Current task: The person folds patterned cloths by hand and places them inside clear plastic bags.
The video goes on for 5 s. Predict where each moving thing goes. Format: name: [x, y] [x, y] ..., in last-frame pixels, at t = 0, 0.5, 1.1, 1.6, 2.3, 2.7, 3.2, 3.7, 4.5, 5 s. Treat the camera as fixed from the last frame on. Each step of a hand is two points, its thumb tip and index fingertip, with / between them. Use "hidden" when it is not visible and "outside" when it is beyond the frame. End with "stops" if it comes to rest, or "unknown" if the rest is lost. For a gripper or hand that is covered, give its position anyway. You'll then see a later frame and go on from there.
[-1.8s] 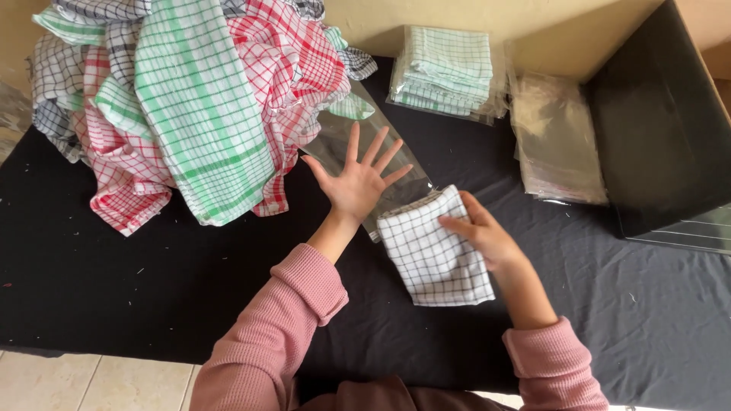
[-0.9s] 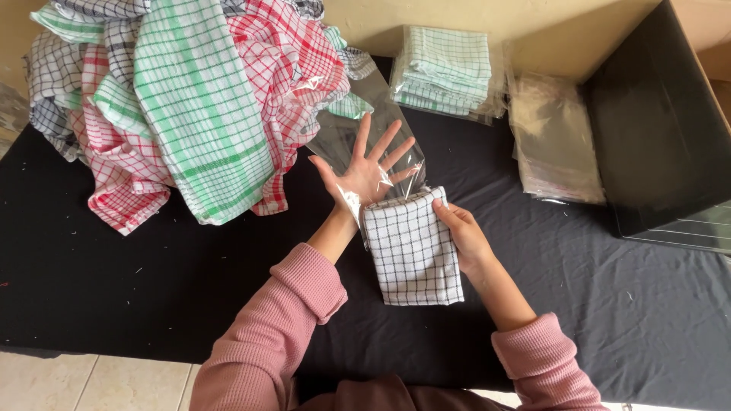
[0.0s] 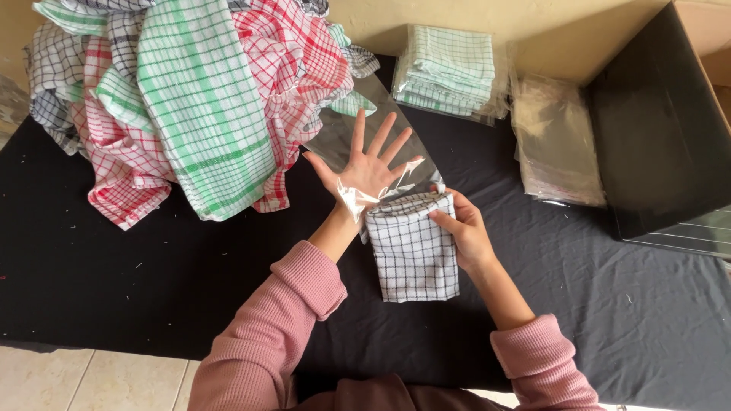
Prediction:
folded white cloth with black checks: [412, 247] [410, 245] [416, 244] [421, 247] [427, 240] [429, 240] [435, 240] [433, 241] [428, 246] [426, 250]
clear plastic bag: [370, 151] [376, 142] [395, 164] [402, 162] [403, 158] [401, 159] [398, 157] [392, 160] [383, 164] [374, 169]
left hand: [304, 153]/[361, 108] [310, 151]/[378, 109] [389, 187]/[393, 187] [397, 203]/[396, 197] [391, 194]/[400, 190] [389, 210]/[391, 198] [388, 202]/[390, 197] [389, 208]/[388, 203] [386, 204]/[386, 203] [378, 214]/[379, 214]
right hand: [429, 218]/[431, 193] [427, 210]/[425, 194] [425, 206]/[427, 201] [435, 212]/[444, 209] [445, 209]/[454, 210] [447, 210]/[456, 210] [445, 205]/[454, 201] [443, 204]/[448, 198] [438, 215]/[435, 198] [433, 216]/[430, 201]

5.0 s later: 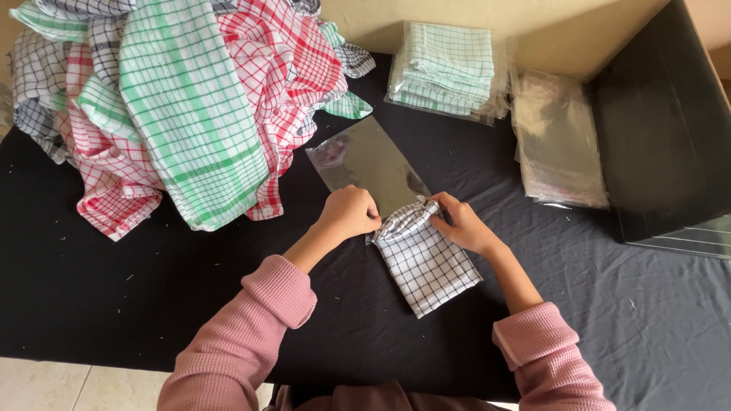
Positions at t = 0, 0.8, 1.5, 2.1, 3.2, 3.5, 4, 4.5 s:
folded white cloth with black checks: [425, 257] [424, 258] [420, 259] [418, 264] [418, 248] [417, 245] [422, 245] [409, 232]
clear plastic bag: [370, 174] [373, 174] [387, 171] [390, 174] [383, 172] [375, 172] [372, 173] [361, 167]
left hand: [375, 220]/[376, 220] [373, 219]/[374, 223] [379, 209]/[390, 202] [377, 208]/[393, 193] [367, 221]/[389, 195] [368, 224]/[390, 197] [367, 223]/[382, 194] [369, 220]/[376, 211]
right hand: [431, 221]/[428, 206] [428, 218]/[431, 203] [406, 243]/[409, 221] [393, 266]/[398, 224] [428, 204]/[439, 198] [427, 205]/[436, 205] [389, 244]/[381, 222] [370, 234]/[363, 216]

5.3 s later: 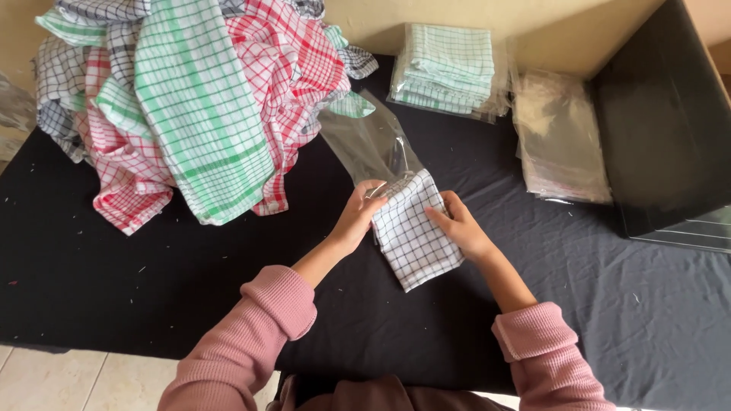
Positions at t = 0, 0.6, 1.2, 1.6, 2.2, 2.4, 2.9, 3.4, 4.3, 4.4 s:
folded white cloth with black checks: [415, 228] [413, 223] [410, 205] [410, 204] [425, 212] [422, 236] [412, 233] [408, 248] [379, 231] [381, 225]
clear plastic bag: [372, 155] [382, 160] [369, 150] [375, 166] [374, 185] [372, 201] [364, 219] [363, 242] [373, 232] [379, 228]
left hand: [388, 197]/[383, 185] [402, 200]/[405, 190] [372, 179]/[387, 173] [363, 175]/[374, 156] [395, 203]/[398, 192] [394, 212]/[406, 209] [428, 272]/[415, 329] [415, 297]/[411, 223] [337, 203]/[311, 206] [340, 206]/[329, 214]
right hand: [421, 209]/[424, 204] [433, 193]/[436, 186] [434, 216]/[429, 213] [440, 222]/[430, 212] [437, 209]/[442, 202] [430, 228]/[444, 229] [425, 221]/[429, 223] [419, 231]/[415, 229] [396, 234]/[387, 220] [403, 229]/[395, 212]

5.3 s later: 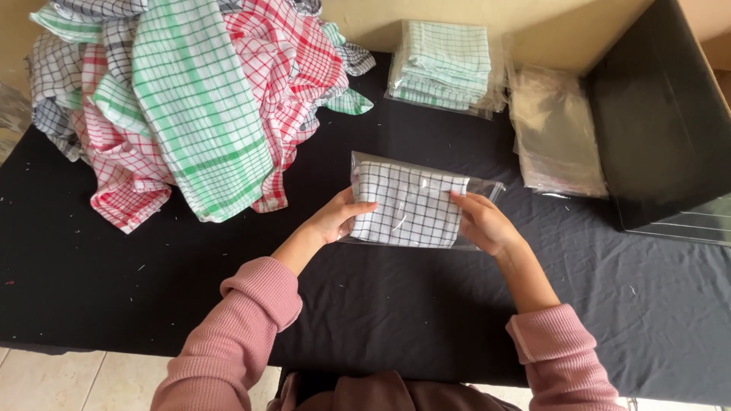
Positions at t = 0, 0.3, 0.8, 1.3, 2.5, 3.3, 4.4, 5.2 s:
folded white cloth with black checks: [409, 205] [405, 208] [408, 210] [402, 207] [415, 202] [409, 185] [438, 195] [421, 207]
clear plastic bag: [419, 202] [417, 206] [417, 208] [410, 206] [426, 182] [407, 167] [446, 177] [431, 186]
left hand: [382, 205]/[380, 188] [378, 218]/[377, 194] [376, 190]/[371, 199] [378, 215]/[374, 184] [410, 173]/[409, 160] [390, 143]/[383, 139] [400, 239]/[398, 212] [405, 154]/[404, 145]
right hand: [453, 195]/[443, 199] [452, 193]/[448, 191] [447, 189]/[452, 184] [448, 195]/[451, 181] [476, 168]/[462, 171] [419, 235]/[422, 227] [471, 190]/[469, 174] [448, 189]/[450, 166]

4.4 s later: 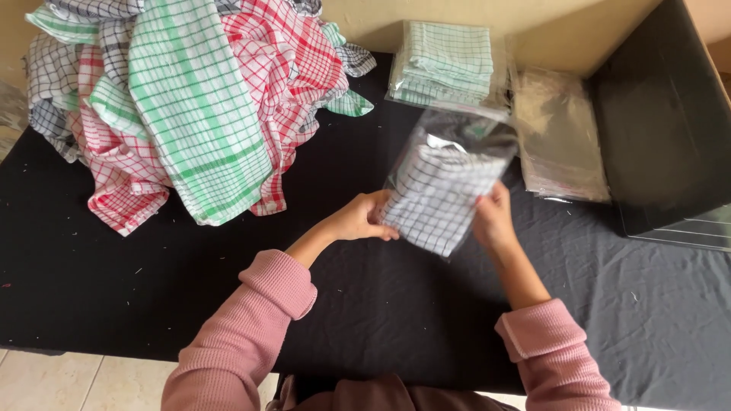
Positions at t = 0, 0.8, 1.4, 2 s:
folded white cloth with black checks: [440, 196] [422, 209] [428, 108] [451, 41]
clear plastic bag: [448, 178] [433, 187] [437, 98] [458, 43]
left hand: [400, 241]/[399, 213] [407, 155]/[405, 146] [357, 146]/[362, 141] [378, 161]/[379, 151]
right hand: [473, 192]/[471, 175] [449, 190]/[452, 167] [468, 85]/[471, 68] [479, 54]/[489, 68]

